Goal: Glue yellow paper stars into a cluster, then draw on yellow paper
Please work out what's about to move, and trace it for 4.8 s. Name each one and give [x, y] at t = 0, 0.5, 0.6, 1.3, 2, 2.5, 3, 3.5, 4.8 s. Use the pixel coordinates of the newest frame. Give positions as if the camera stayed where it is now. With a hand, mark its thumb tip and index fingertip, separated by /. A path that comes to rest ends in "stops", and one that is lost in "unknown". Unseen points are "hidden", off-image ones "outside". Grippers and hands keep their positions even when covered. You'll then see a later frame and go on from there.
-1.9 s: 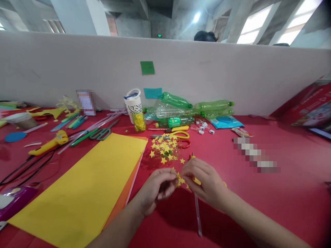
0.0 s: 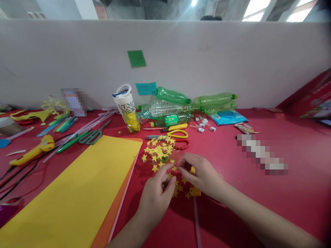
yellow hot glue gun: [195, 184] [195, 184] [195, 184] [195, 184] [195, 184] [195, 184] [195, 184] [195, 184] [201, 176]
yellow paper star: [174, 168] [172, 169] [173, 169] [171, 165] [154, 166] stops
left hand: [174, 177]/[175, 168] [174, 174]/[174, 168] [174, 173]/[174, 169] [171, 171]/[171, 165] [161, 174]/[161, 161] [153, 172]/[154, 158] [165, 184]/[162, 192] [171, 186]/[168, 196] [173, 182]/[174, 190]
right hand: [181, 168]/[181, 170] [179, 169]/[179, 170] [178, 169]/[179, 170] [180, 174]/[173, 170] [188, 161]/[181, 153] [183, 170]/[175, 160] [184, 188]/[186, 192] [179, 182]/[182, 186] [221, 185]/[211, 178]

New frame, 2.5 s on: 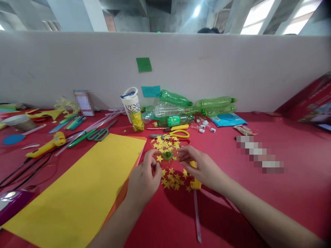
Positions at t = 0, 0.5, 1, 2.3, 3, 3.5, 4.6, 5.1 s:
yellow hot glue gun: [195, 177] [195, 177] [195, 177] [201, 169] [196, 184] [204, 177] [201, 179] [202, 181]
yellow paper star: hidden hidden hidden [174, 173] [184, 182] [170, 168] [186, 183] [184, 183]
left hand: [158, 165]/[158, 153] [169, 174]/[166, 182] [174, 177]/[170, 187] [176, 174]/[176, 181] [186, 183]/[186, 192] [176, 178]/[176, 181] [187, 183]/[187, 187] [182, 186]/[184, 193]
right hand: [185, 163]/[178, 154] [185, 181]/[188, 184] [180, 177]/[183, 180] [219, 179]/[211, 173] [193, 190]/[195, 188] [196, 182]/[200, 183] [193, 188]/[195, 185] [192, 187]/[194, 185]

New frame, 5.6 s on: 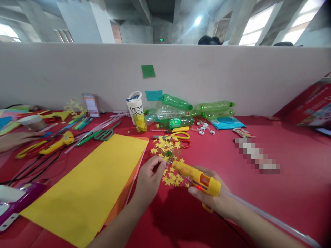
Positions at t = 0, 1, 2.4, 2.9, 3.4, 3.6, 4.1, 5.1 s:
yellow hot glue gun: [197, 177] [197, 177] [199, 168] [199, 165] stops
yellow paper star: [167, 159] [167, 162] [175, 171] [182, 179] [178, 159] [171, 157] [170, 159] [169, 159]
left hand: [166, 161]/[167, 168] [166, 163]/[168, 169] [174, 172]/[176, 180] [179, 179]/[179, 186] [165, 161]/[166, 155] [167, 160]/[167, 155] [165, 162]/[168, 159] [166, 162]/[169, 160]
right hand: [189, 188]/[192, 186] [190, 186]/[193, 190] [207, 171]/[203, 167] [188, 179]/[185, 181] [184, 162]/[182, 162] [178, 159]/[175, 160] [175, 160]/[174, 160] [174, 158]/[175, 158]

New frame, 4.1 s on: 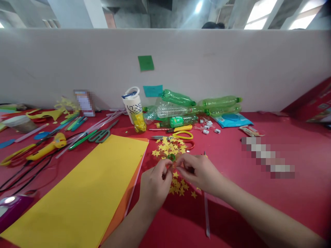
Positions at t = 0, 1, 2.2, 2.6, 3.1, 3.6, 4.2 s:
yellow paper star: [174, 166] [173, 166] [169, 160] stops
left hand: [168, 169]/[171, 165] [170, 169]/[172, 166] [165, 168]/[166, 162] [161, 169]/[163, 162] [181, 183]/[176, 195] [184, 185]/[178, 198] [184, 185]/[179, 196]
right hand: [180, 168]/[178, 168] [178, 165]/[179, 164] [184, 159]/[183, 158] [193, 154]/[190, 154] [195, 181]/[197, 183] [190, 182]/[193, 185] [191, 183]/[194, 185]

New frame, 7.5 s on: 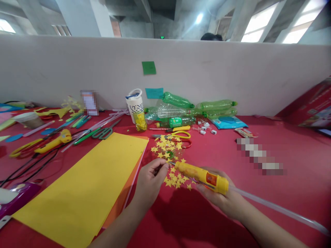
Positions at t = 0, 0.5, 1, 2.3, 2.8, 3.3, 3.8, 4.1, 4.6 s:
yellow hot glue gun: [202, 177] [202, 177] hidden [198, 161] stops
yellow paper star: [170, 163] [169, 162] [170, 163] [185, 178] [179, 162] [174, 167] stops
left hand: [168, 165]/[169, 171] [168, 164]/[169, 170] [167, 166]/[169, 170] [180, 177]/[179, 186] [169, 168]/[167, 162] [170, 169]/[174, 168] stops
right hand: [199, 185]/[198, 174] [197, 186]/[195, 182] unknown

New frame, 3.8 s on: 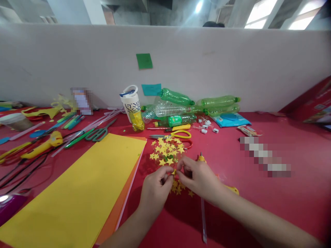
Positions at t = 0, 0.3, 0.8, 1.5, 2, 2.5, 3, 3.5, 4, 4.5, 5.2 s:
yellow hot glue gun: [202, 169] [202, 169] [202, 169] [202, 169] [202, 169] [202, 169] [202, 169] [202, 169] [212, 170] [220, 171] [211, 194]
yellow paper star: hidden hidden hidden hidden hidden hidden [183, 187] [187, 191] [183, 189] [173, 179] [169, 175]
left hand: [171, 176]/[174, 174] [170, 176]/[174, 174] [169, 176]/[173, 173] [168, 174]/[171, 167] [164, 179]/[163, 184] [169, 189]/[171, 196] [177, 192]/[179, 199] [186, 194]/[186, 203] [183, 192]/[180, 203] [171, 181]/[170, 192] [167, 176]/[167, 184]
right hand: [180, 172]/[179, 172] [179, 172]/[179, 173] [176, 171]/[179, 170] [184, 159]/[189, 165] [190, 159]/[190, 160] [195, 181]/[196, 184] [190, 182]/[193, 187] [194, 192]/[191, 198] unknown

